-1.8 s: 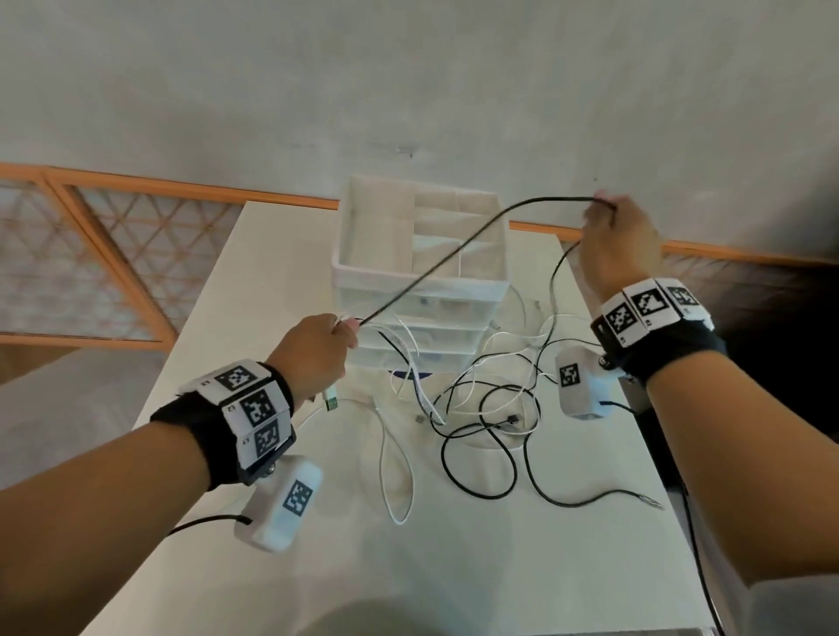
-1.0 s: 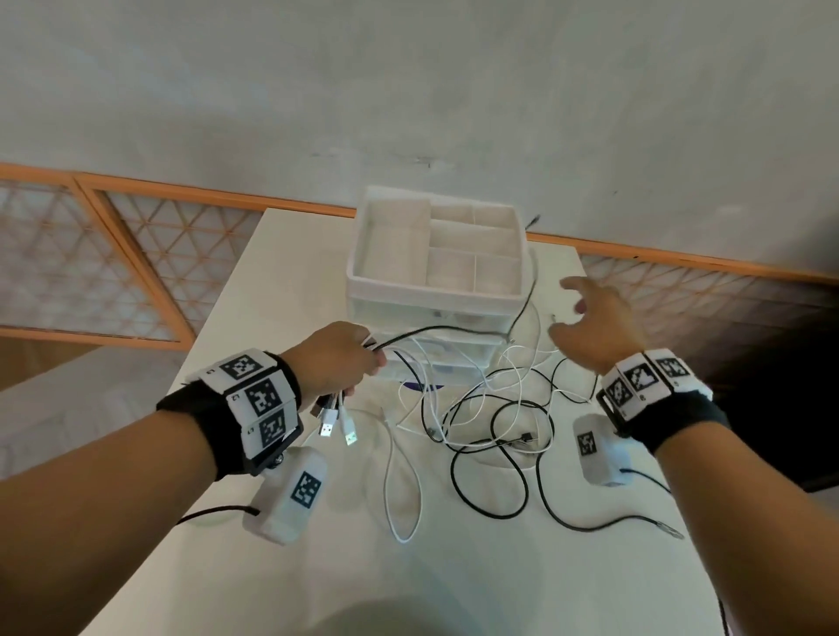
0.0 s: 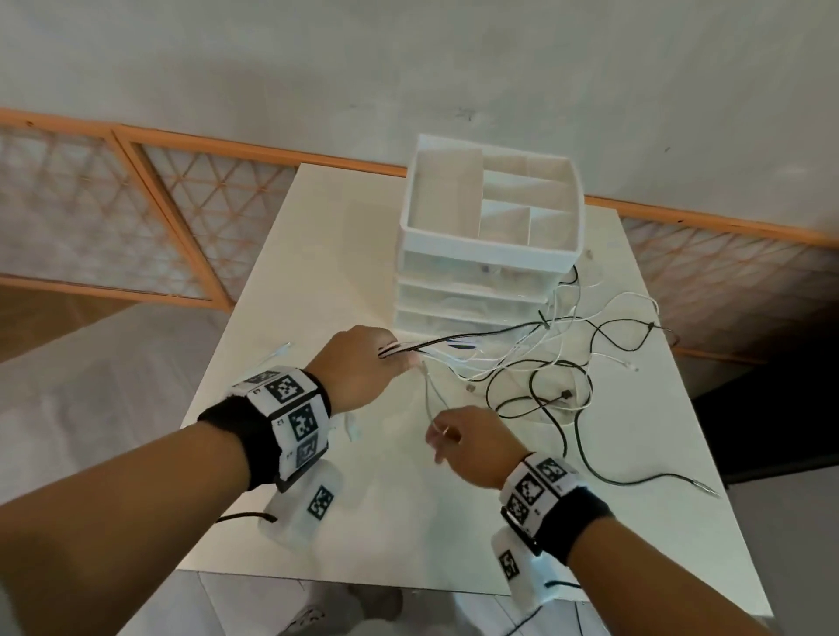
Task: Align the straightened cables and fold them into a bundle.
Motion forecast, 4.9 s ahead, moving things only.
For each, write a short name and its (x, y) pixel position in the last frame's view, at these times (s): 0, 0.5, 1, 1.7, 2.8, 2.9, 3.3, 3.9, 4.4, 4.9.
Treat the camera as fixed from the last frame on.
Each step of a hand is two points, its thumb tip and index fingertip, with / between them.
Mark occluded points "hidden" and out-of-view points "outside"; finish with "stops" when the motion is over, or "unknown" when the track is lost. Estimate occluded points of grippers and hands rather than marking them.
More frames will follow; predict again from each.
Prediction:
bunch of black and white cables: (439, 348) (433, 349) (464, 313) (488, 264) (485, 343) (492, 333) (486, 291) (488, 308) (430, 316) (446, 277)
thick black USB cable: (551, 400) (551, 400) (551, 400) (551, 400) (551, 400) (551, 400) (551, 400) (433, 446) (468, 431) (468, 431)
white USB cable: (430, 397) (533, 262) (594, 211) (480, 309) hidden hidden hidden hidden hidden hidden
thin black USB cable: hidden hidden hidden hidden hidden hidden (511, 373) (425, 400) (491, 287) (470, 277)
left hand: (415, 348)/(386, 370) (381, 353)/(364, 376) (427, 295)/(416, 321) (467, 253)/(465, 277) (487, 307)/(469, 341) (491, 286)/(471, 323) (418, 302)/(407, 331) (448, 301)/(423, 323) (389, 310)/(370, 338) (450, 262)/(452, 290)
right hand: (428, 437)/(429, 445) (665, 204)/(656, 214) (711, 151)/(736, 121) (481, 315)/(491, 340) (453, 367)/(466, 351) (484, 371)/(505, 384) (562, 339)/(599, 281) (447, 434)/(434, 423) (521, 281)/(512, 317) (457, 297)/(472, 279)

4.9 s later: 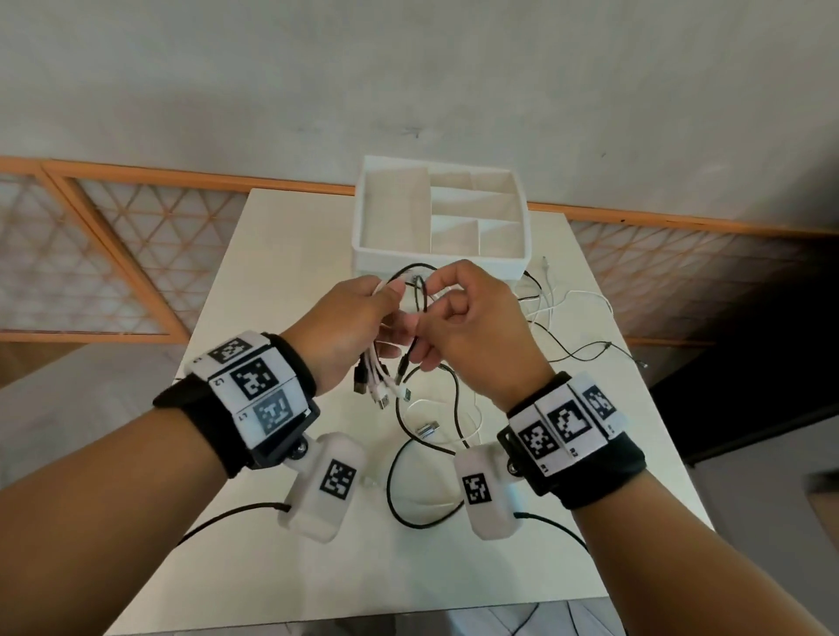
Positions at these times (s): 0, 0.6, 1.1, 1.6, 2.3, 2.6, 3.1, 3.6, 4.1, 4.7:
bunch of black and white cables: (400, 295) (421, 284) (392, 282) (420, 297) (423, 310) (426, 327) (456, 288) (449, 335) (426, 351) (420, 305)
thin black USB cable: (419, 295) (441, 248) (461, 206) (508, 282) (543, 214) (525, 263) hidden hidden hidden hidden
thin white USB cable: (452, 433) (452, 433) (452, 433) (452, 433) (452, 433) (452, 433) (452, 433) (452, 433) (452, 433) (430, 401)
left hand: (402, 281)/(406, 307) (411, 286)/(405, 303) (345, 297)/(341, 300) (374, 265)/(360, 300) (367, 283)/(358, 314) (377, 292)/(368, 327) (454, 244)/(435, 295) (362, 357)/(361, 388) (386, 350)/(372, 369) (407, 316)/(408, 330)
right hand: (411, 314)/(424, 296) (388, 328)/(398, 306) (483, 182)/(488, 215) (602, 213)/(569, 239) (634, 121)/(628, 120) (536, 194)/(568, 164) (424, 324)/(431, 283) (538, 307)/(546, 270) (438, 443)/(433, 437) (457, 295)/(450, 312)

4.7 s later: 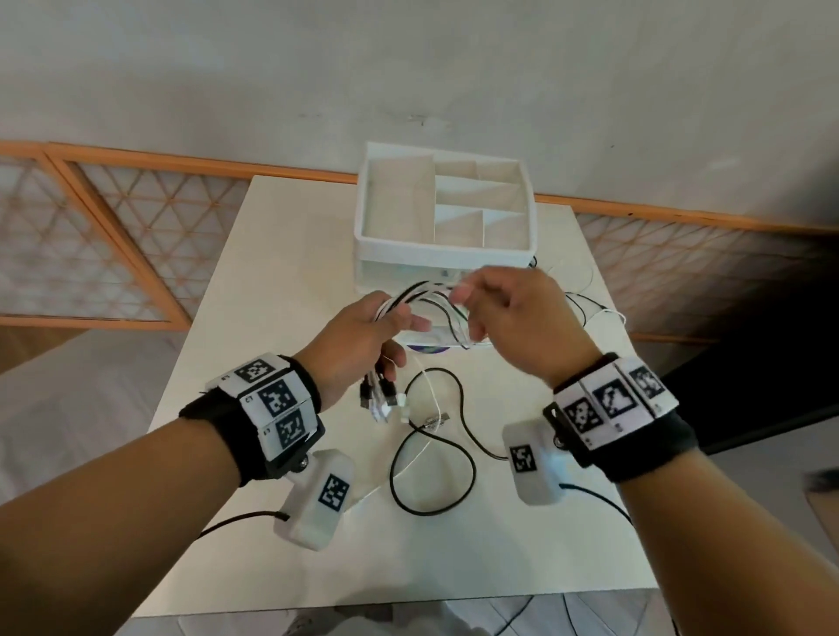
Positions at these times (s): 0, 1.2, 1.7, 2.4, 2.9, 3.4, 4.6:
bunch of black and white cables: (422, 296) (449, 276) (440, 304) (444, 302) (440, 327) (461, 341) (398, 379)
thick black USB cable: (437, 438) (437, 438) (437, 438) (437, 438) (437, 438) (437, 438) (364, 468)
thin white USB cable: (430, 393) (474, 390) (492, 332) (509, 275) (514, 248) hidden hidden
left hand: (408, 307)/(409, 322) (439, 279)/(436, 300) (412, 297)/(402, 314) (402, 303)/(398, 322) (386, 326)/(389, 344) (451, 308)/(430, 338) (378, 400)/(371, 403)
right hand: (459, 286)/(452, 304) (447, 304)/(439, 324) (500, 305)/(502, 237) (553, 256)/(564, 284) (567, 217)/(565, 207) (447, 357)/(454, 359) (399, 400)/(398, 402)

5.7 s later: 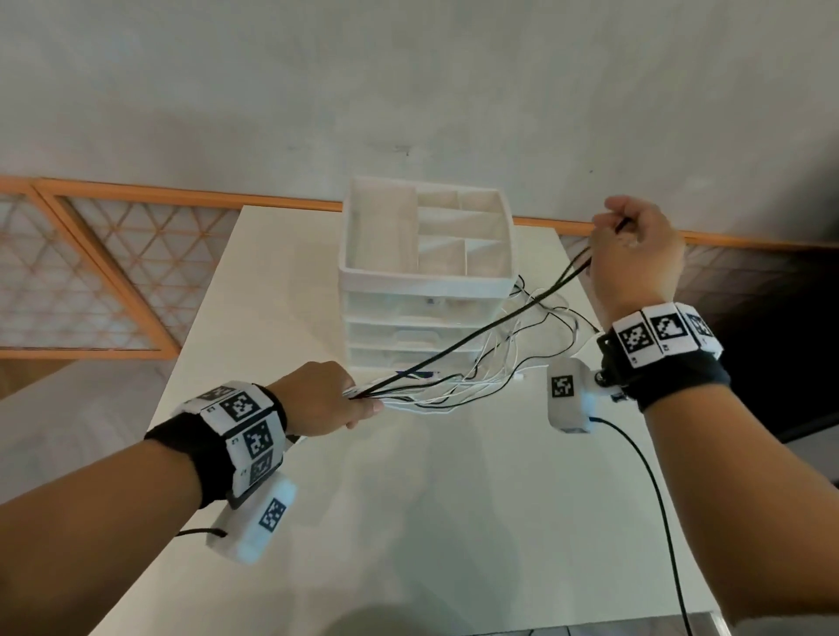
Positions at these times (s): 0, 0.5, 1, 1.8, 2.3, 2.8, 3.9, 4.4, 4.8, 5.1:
bunch of black and white cables: (433, 389) (426, 386) (402, 366) (422, 389) (440, 382) (441, 384) (425, 387) (404, 370) (408, 372) (402, 380)
thick black USB cable: (492, 328) (472, 425) hidden hidden hidden hidden hidden hidden hidden hidden
left hand: (381, 402)/(346, 426) (390, 396)/(356, 417) (403, 373)/(390, 397) (401, 399)/(396, 406) (407, 397)/(421, 384) (395, 390)/(408, 399) (449, 355)/(421, 378) (399, 326)/(404, 359) (415, 321)/(410, 363) (403, 351)/(388, 357)
right hand: (608, 227)/(606, 203) (509, 362)/(519, 330) (418, 387)/(417, 381) (431, 404)/(426, 387) (440, 401)/(436, 386) (429, 408)/(436, 400) (384, 411)/(393, 407) (412, 370)/(416, 364) (400, 370)/(392, 359) (417, 370)/(409, 386)

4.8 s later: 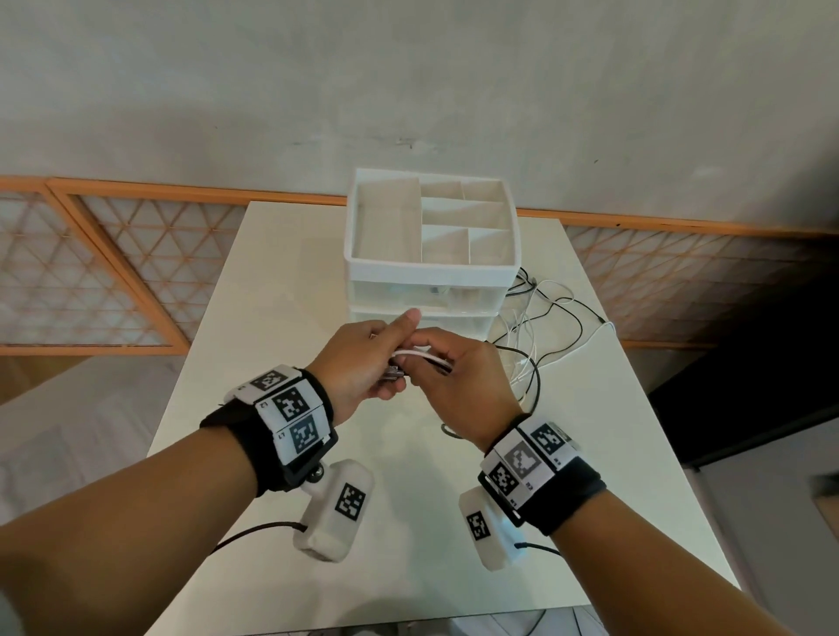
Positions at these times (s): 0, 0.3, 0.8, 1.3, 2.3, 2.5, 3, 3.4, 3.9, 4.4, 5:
bunch of black and white cables: (413, 358) (408, 366) (406, 365) (410, 374) (439, 295) (439, 336) (447, 313) (430, 287) (414, 324) (407, 290) (405, 297)
left hand: (419, 308)/(415, 350) (408, 337)/(394, 344) (399, 340)/(375, 349) (397, 301)/(376, 311) (405, 246)/(397, 275) (376, 296)/(367, 324) (383, 274)/(389, 291) (349, 229)/(354, 245) (398, 275)/(393, 303) (352, 218)/(344, 249) (372, 228)/(367, 258)
right hand: (406, 356)/(397, 345) (422, 355)/(414, 371) (426, 373)/(428, 382) (412, 375)/(422, 392) (477, 384)/(486, 410) (556, 292)/(547, 287) (598, 272)/(582, 262) (546, 355)/(580, 326) (414, 306)/(415, 299) (527, 359)/(513, 365) (456, 353)/(463, 297)

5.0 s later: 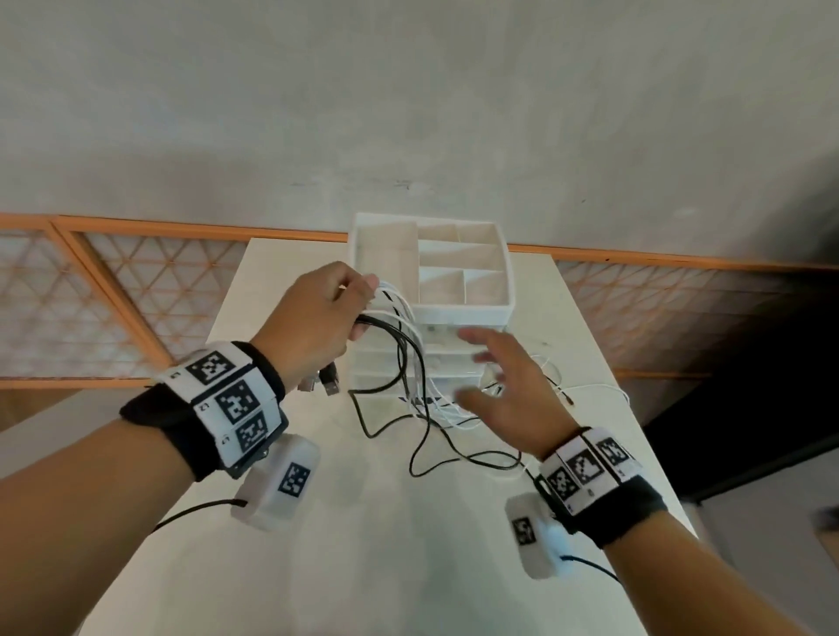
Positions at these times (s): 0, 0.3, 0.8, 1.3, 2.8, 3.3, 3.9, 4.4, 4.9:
bunch of black and white cables: (404, 341) (412, 335) (424, 294) (428, 351) (432, 301) (416, 306) (409, 323) (400, 325) (414, 346)
left hand: (373, 275)/(367, 304) (403, 295)/(390, 347) (350, 257)/(332, 289) (427, 303)/(419, 344) (409, 270)/(404, 307) (377, 258)/(387, 282) (387, 283)/(392, 307) (356, 280)/(353, 313) (410, 295)/(378, 326)
right hand: (453, 394)/(459, 338) (410, 333)/(411, 328) (593, 338)/(579, 319) (402, 362)/(408, 307) (513, 357)/(510, 372) (520, 432)/(508, 406) (494, 379)/(502, 400) (538, 357)/(555, 317) (429, 386)/(418, 373)

